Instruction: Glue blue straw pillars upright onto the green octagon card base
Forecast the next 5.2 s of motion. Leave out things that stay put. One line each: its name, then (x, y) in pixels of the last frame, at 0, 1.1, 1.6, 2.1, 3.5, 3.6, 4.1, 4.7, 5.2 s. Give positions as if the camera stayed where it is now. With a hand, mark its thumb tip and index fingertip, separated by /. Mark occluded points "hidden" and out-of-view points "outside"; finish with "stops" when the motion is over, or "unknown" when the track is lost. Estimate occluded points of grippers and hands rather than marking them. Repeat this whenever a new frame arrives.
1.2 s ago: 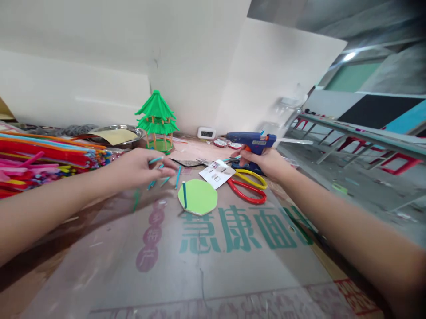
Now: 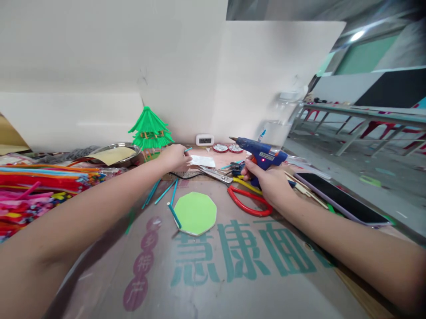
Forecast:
blue hot glue gun: (262, 153) (237, 206) (234, 211) (231, 215) (221, 223) (220, 224) (232, 227) (224, 133) (207, 150)
blue straw pillar: (187, 151) (166, 214) (167, 215) (168, 215) (168, 215) (168, 215) (168, 215) (162, 206) (145, 176)
left hand: (190, 160)/(186, 161) (172, 226)/(179, 216) (175, 225)/(181, 216) (176, 225)/(182, 215) (176, 225)/(180, 215) (176, 225)/(180, 215) (176, 224)/(183, 215) (160, 222)/(171, 209) (152, 210)/(173, 191)
right hand: (241, 158)/(245, 167) (246, 217)/(243, 218) unknown

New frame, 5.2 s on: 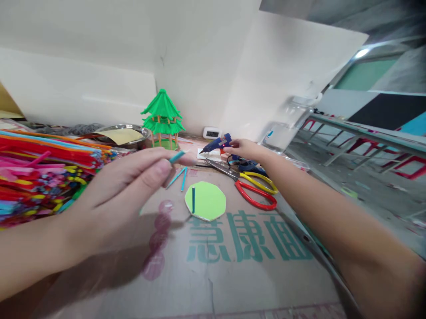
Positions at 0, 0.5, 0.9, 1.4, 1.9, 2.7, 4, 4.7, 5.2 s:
blue straw pillar: (176, 158) (215, 209) (248, 205) (230, 207) (232, 204) (221, 206) stops
left hand: (186, 190)/(199, 176) (223, 220)/(209, 239) (165, 251)/(150, 262) (186, 217)/(199, 184) (189, 214)/(195, 195) (194, 213)/(194, 198) (194, 213)/(196, 198) (189, 210)/(195, 198) (188, 208)/(194, 198)
right hand: (222, 152)/(228, 151) (225, 211)/(215, 203) (241, 191)/(239, 207) (224, 203)/(224, 214) (225, 199)/(229, 211) (213, 203)/(218, 212) (210, 202)/(219, 215) (212, 209)/(212, 203) (213, 208)/(218, 214)

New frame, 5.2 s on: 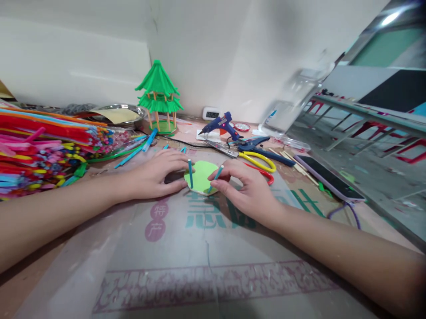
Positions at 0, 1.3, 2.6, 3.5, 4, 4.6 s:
left hand: (186, 183)/(192, 175) (201, 179)/(200, 180) (179, 173)/(192, 147) (193, 189)/(199, 172) stops
right hand: (210, 180)/(215, 186) (208, 182)/(214, 186) (217, 179)/(214, 164) (204, 179)/(210, 189) stops

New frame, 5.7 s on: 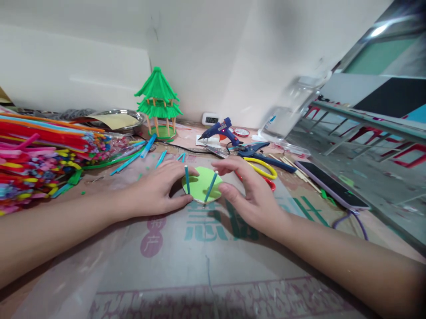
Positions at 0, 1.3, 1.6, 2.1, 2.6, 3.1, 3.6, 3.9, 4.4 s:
green octagon card base: (202, 184) (204, 191) (204, 189) (199, 180) (203, 193) stops
blue straw pillar: (211, 187) (213, 193) (216, 197) (212, 178) (215, 194) (216, 191) (215, 194) (213, 192) (212, 199)
left hand: (192, 196)/(198, 178) (190, 201)/(199, 181) (191, 202)/(200, 178) (190, 190)/(191, 172) (189, 206)/(200, 179) (189, 206)/(200, 181) (192, 206)/(202, 182) (191, 207)/(200, 181) (189, 205)/(199, 185)
right hand: (217, 184)/(211, 167) (237, 184)/(222, 181) (235, 178)/(232, 188) (226, 218)/(251, 246) (212, 198)/(213, 194) (204, 203)/(210, 206) (205, 203)/(213, 211) (203, 203)/(213, 210) (223, 209)/(210, 185)

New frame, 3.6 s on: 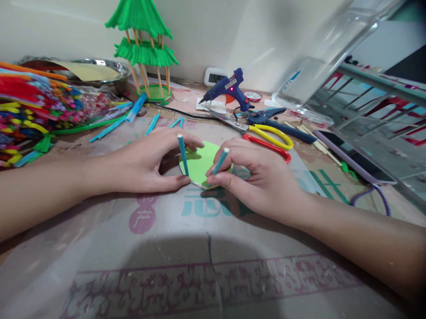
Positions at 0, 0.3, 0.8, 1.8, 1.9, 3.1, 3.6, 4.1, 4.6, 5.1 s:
green octagon card base: (203, 164) (204, 164) (207, 164) (205, 163) (206, 163) (202, 148) stops
blue straw pillar: (219, 165) (216, 162) (217, 168) (218, 162) (217, 162) (187, 138) (185, 142) (185, 142) (186, 140) (184, 137)
blue straw pillar: (184, 156) (184, 156) (184, 156) (189, 151) (189, 152) (171, 117) stops
left hand: (191, 178)/(203, 151) (189, 179)/(201, 150) (187, 177)/(200, 154) (191, 153)/(189, 161) (191, 153)/(188, 161) (188, 144)/(186, 143) (164, 108)/(153, 133) (174, 121)/(172, 132) (185, 138)/(182, 133) (189, 146)/(182, 153)
right hand: (207, 174)/(217, 184) (205, 175)/(217, 182) (233, 180)/(216, 143) (209, 171)/(213, 172) (209, 171)/(212, 173) (219, 159)/(211, 155) (218, 160)/(212, 155) (220, 159)/(213, 159) stops

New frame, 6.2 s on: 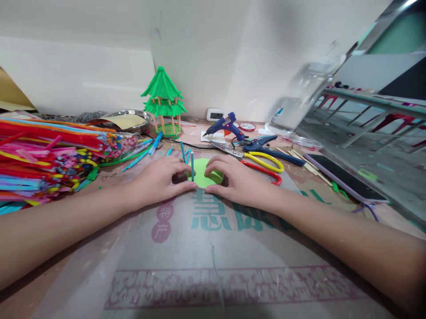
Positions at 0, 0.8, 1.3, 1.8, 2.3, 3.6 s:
left hand: (197, 184)/(183, 183) (195, 187)/(184, 182) (195, 188)/(181, 183) (195, 192)/(186, 182) (164, 141)/(160, 161) (183, 160)/(179, 163)
right hand: (204, 190)/(205, 178) (218, 197)/(204, 197) (214, 206)/(212, 206) (217, 193)/(216, 197) (217, 189)/(217, 194) (218, 194)/(216, 198)

